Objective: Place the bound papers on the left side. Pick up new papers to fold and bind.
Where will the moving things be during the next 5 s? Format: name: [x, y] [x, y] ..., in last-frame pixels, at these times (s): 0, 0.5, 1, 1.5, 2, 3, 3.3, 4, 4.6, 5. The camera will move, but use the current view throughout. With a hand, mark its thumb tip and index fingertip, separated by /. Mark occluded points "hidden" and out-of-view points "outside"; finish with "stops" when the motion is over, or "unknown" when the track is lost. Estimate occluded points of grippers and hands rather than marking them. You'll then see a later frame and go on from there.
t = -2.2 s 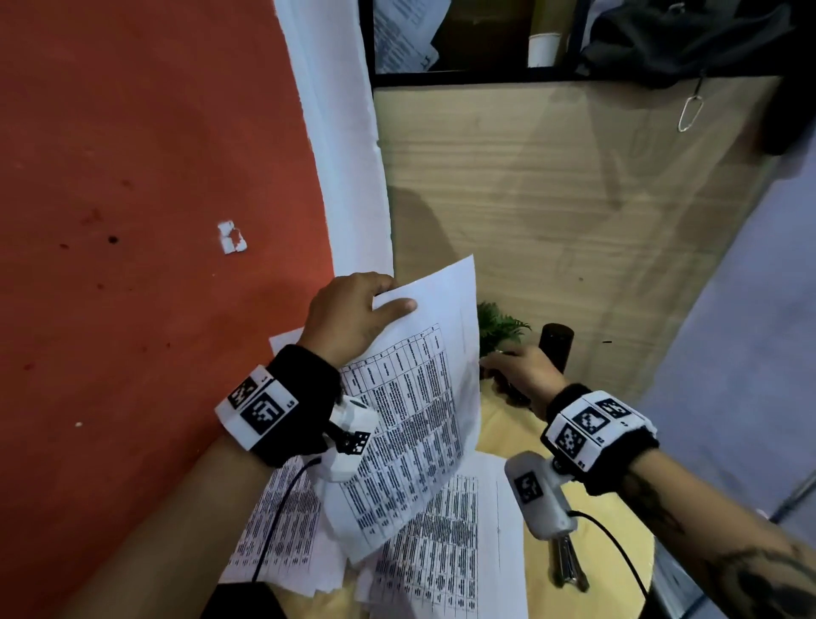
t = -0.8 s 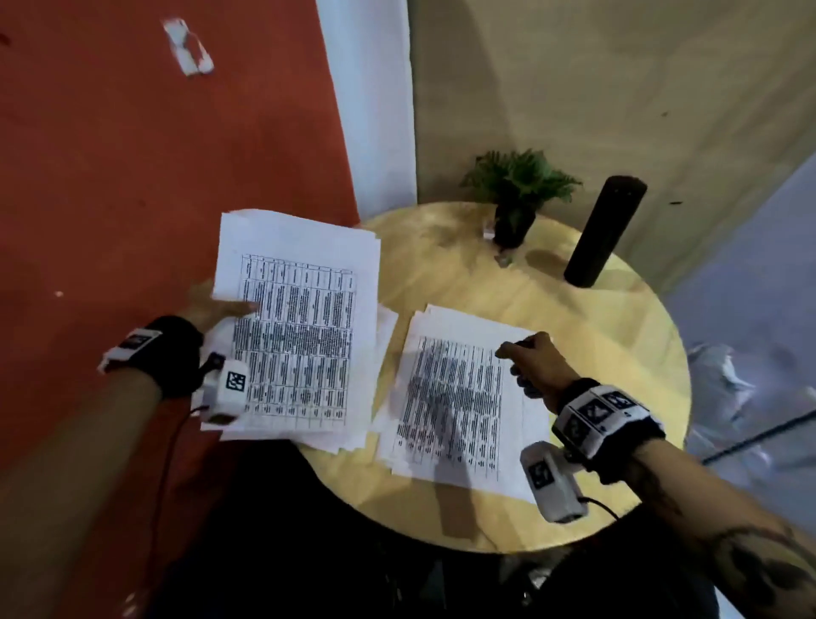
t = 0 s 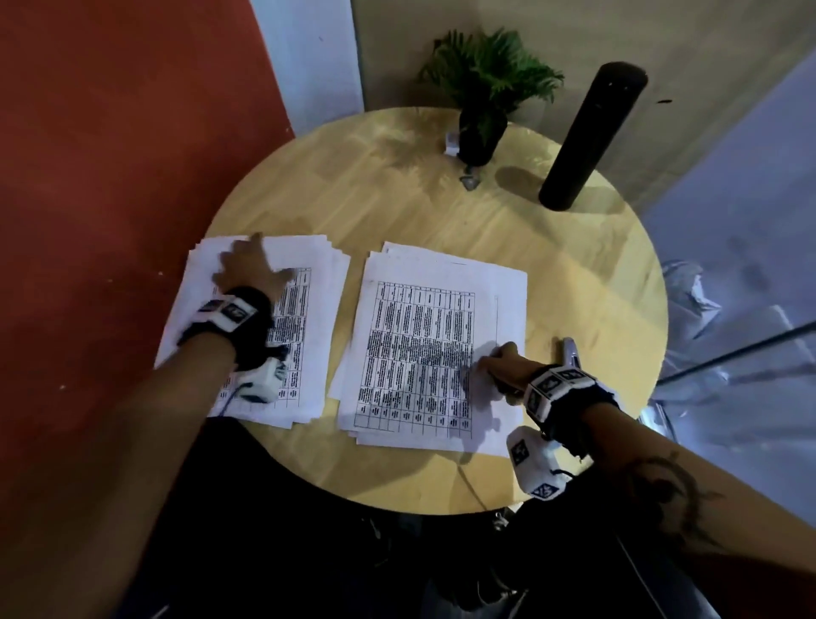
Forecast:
set of printed papers: [278, 329] [244, 357] stops
set of printed papers: [431, 351] [448, 350] [441, 349] [438, 348] [438, 325] [459, 176] [481, 180] [448, 296] [449, 370] [435, 373]
black staple remover: [495, 357] [494, 361] [496, 357] [497, 357] [505, 352] [618, 91] [775, 21] outside [601, 6] [586, 6]
left hand: [293, 276]/[258, 250] [438, 335]/[396, 302] [410, 316]/[394, 342] [408, 275]/[379, 277] [400, 270]/[384, 248] [500, 74]/outside outside outside/[415, 6] [567, 15]/[507, 12] [529, 50]/[530, 11]
right hand: [476, 366]/[494, 360] [474, 360]/[494, 356] [476, 358]/[493, 354] [477, 360]/[491, 356] [489, 362]/[506, 361] [580, 168]/[550, 57] [655, 154]/outside [533, 81]/outside [536, 71]/outside [549, 44]/outside

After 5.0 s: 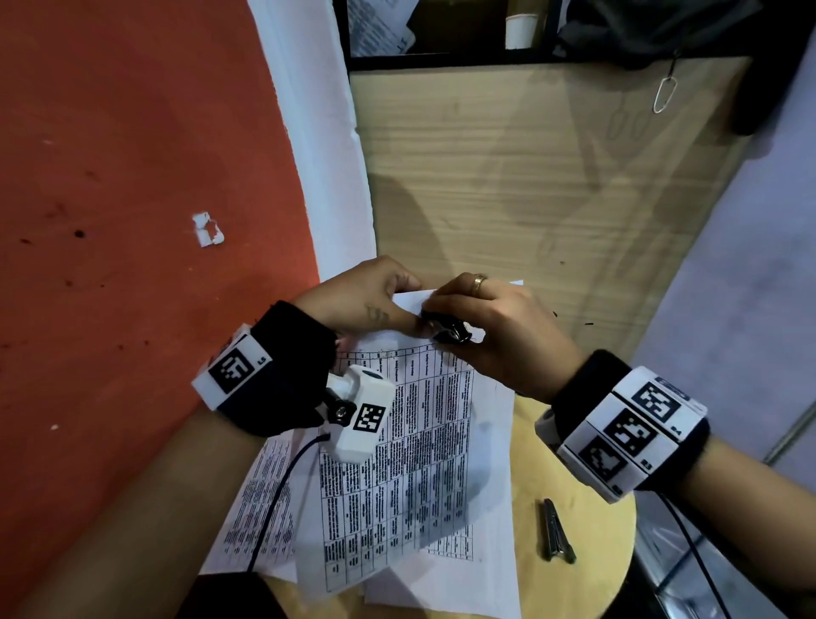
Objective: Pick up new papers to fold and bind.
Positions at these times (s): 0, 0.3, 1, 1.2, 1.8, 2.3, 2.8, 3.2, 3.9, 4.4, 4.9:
set of printed papers: [414, 434] [410, 432] [422, 425] [426, 425] [435, 444] [425, 422] [413, 396] [417, 380] [416, 413] [417, 431] [441, 450]
black staple remover: [446, 327] [451, 327] [527, 303] [494, 314] [475, 316] [494, 315] [518, 306] [525, 320] [517, 333] [464, 326] [466, 327]
left hand: [436, 334]/[432, 329] [433, 333]/[427, 327] [430, 316]/[439, 309] [438, 322]/[445, 316] [437, 316]/[441, 324] [423, 302]/[425, 320] [420, 321]/[430, 316] [414, 325]/[416, 316] [440, 325]/[426, 326] [451, 329]/[451, 328] [468, 323]/[462, 324]
right hand: [439, 334]/[425, 308] [439, 327]/[431, 310] [500, 319]/[499, 300] [450, 331]/[462, 315] [430, 316]/[441, 312] [458, 315]/[453, 309] [468, 317]/[480, 285] [483, 322]/[502, 326] [480, 360]/[495, 326] [448, 343]/[451, 294] [455, 336]/[445, 298]

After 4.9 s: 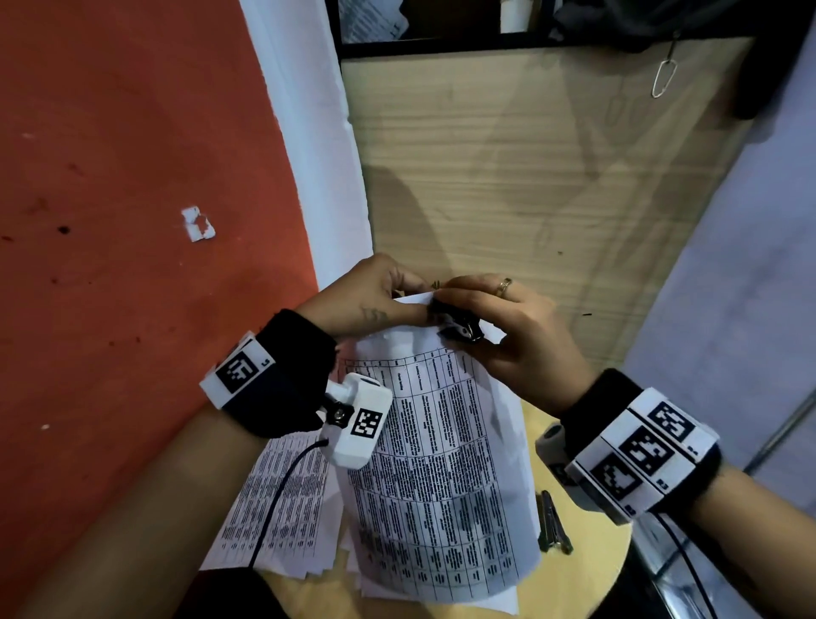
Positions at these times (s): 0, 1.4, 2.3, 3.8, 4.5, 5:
set of printed papers: [431, 447] [445, 438] [435, 406] [392, 329] [292, 447] [312, 460]
black staple remover: [456, 320] [473, 311] [482, 303] [462, 338] [471, 480] [480, 507]
left hand: [458, 316]/[452, 318] [439, 308]/[446, 315] [451, 293]/[447, 294] [322, 295]/[301, 335] [269, 452]/[253, 446] [288, 431]/[264, 416]
right hand: [445, 330]/[434, 291] [448, 323]/[451, 294] [446, 318]/[460, 282] [452, 364]/[439, 331] [457, 495]/[459, 487] [463, 505]/[471, 509]

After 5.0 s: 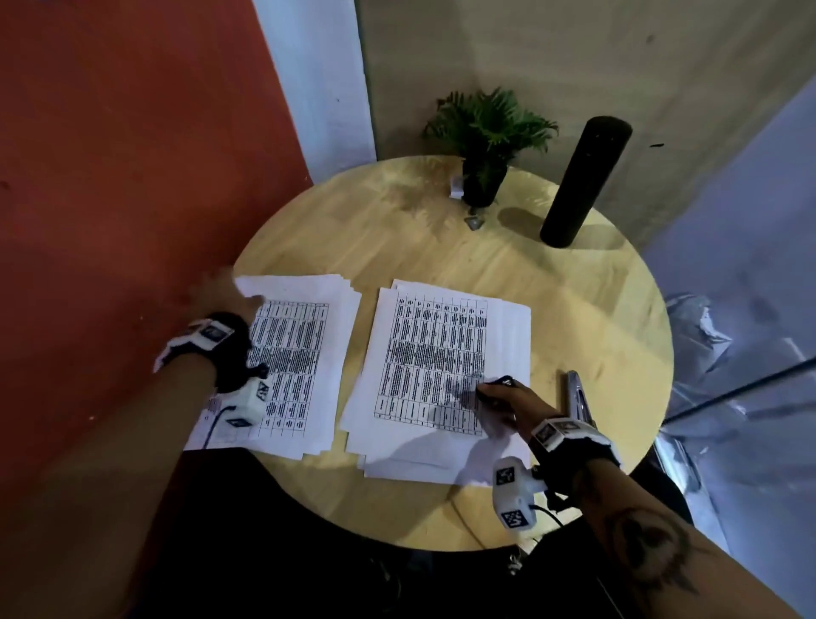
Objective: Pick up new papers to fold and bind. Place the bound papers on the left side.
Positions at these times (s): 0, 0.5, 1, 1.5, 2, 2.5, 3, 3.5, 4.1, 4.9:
set of printed papers: [440, 376] [441, 376] [437, 376] [436, 362] [451, 290] [448, 235] [496, 199] [486, 207] [495, 298] [510, 316]
black staple remover: [497, 391] [497, 391] [497, 392] [526, 379] [604, 262] [768, 159] outside hidden outside outside
left hand: [266, 303]/[234, 285] [409, 361]/[372, 334] [392, 340]/[366, 335] [396, 330]/[389, 315] [376, 291]/[381, 263] [290, 55]/outside outside outside outside outside
right hand: [476, 387]/[486, 394] [476, 384]/[486, 392] [475, 387]/[484, 393] [505, 379]/[512, 372] [609, 293]/[563, 243] outside/[669, 127] unknown

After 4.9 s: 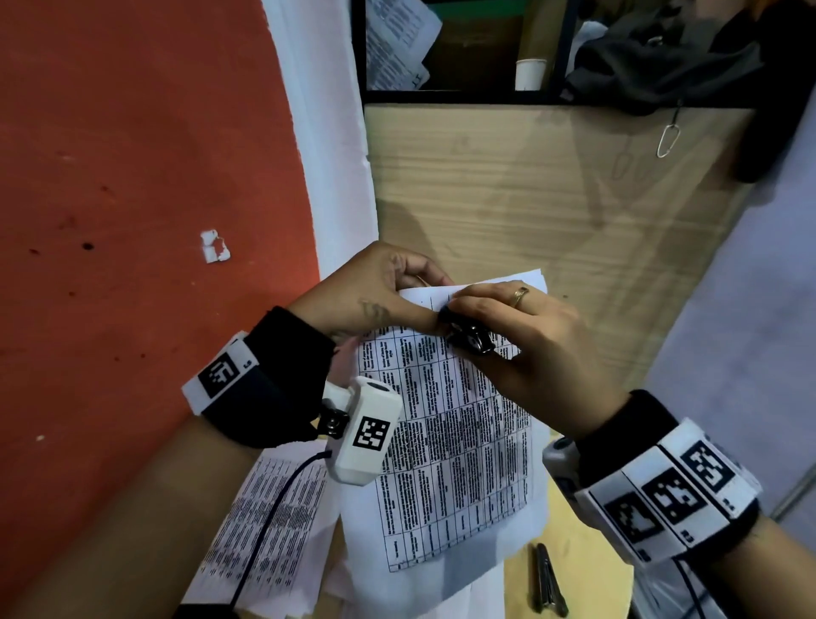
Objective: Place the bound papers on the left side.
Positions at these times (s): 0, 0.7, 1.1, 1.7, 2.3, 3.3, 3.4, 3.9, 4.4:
set of printed papers: [444, 434] [451, 426] [449, 404] [381, 392] [387, 405] [409, 423] [408, 427] [408, 432] [412, 442]
black staple remover: [465, 332] [481, 315] [500, 306] [462, 343] [457, 351] [465, 334] [459, 333] stops
left hand: [448, 332]/[456, 301] [454, 322]/[459, 298] [445, 316]/[438, 295] [417, 318]/[407, 320] [426, 339]/[407, 343] [448, 328]/[429, 328] [454, 328]/[437, 327] [449, 329]/[444, 326] [442, 340]/[440, 332]
right hand: [457, 340]/[450, 307] [457, 335]/[457, 299] [465, 330]/[477, 288] [445, 360]/[446, 326] [453, 381]/[436, 338] [451, 354]/[451, 309] [449, 351]/[447, 308] [449, 343]/[443, 311] [451, 339]/[446, 317]

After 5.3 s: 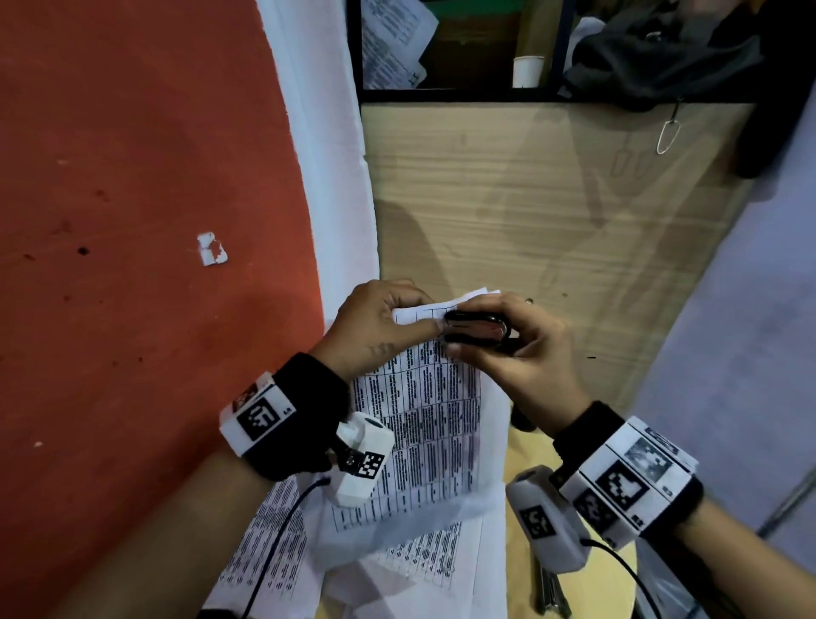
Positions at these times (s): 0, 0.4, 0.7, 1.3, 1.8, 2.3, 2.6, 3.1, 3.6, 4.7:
set of printed papers: [414, 428] [384, 408] [327, 433] [288, 494] [305, 515] [284, 500] stops
set of printed papers: [414, 568] [414, 568] [414, 568] [414, 568] [414, 568] [426, 548] [425, 546] [421, 541] [426, 495] [432, 381]
black staple remover: [477, 328] [493, 371] [498, 454] [489, 543] [490, 542] [490, 541] [490, 540] [491, 543] [515, 497] [520, 372]
left hand: [454, 321]/[442, 324] [415, 325]/[398, 326] [364, 357]/[333, 361] [311, 438]/[321, 426] [320, 450]/[322, 442] [406, 489]/[371, 477] [404, 490]/[381, 482] [396, 496]/[384, 489] [393, 467]/[390, 450] [433, 330]/[409, 279]
right hand: [445, 345]/[455, 309] [468, 381]/[479, 366] [476, 468]/[490, 459] [468, 545]/[475, 544] [475, 546]/[481, 535] [475, 532]/[484, 532] [473, 537]/[481, 534] [476, 541]/[484, 535] [499, 500]/[502, 489] [535, 406]/[507, 356]

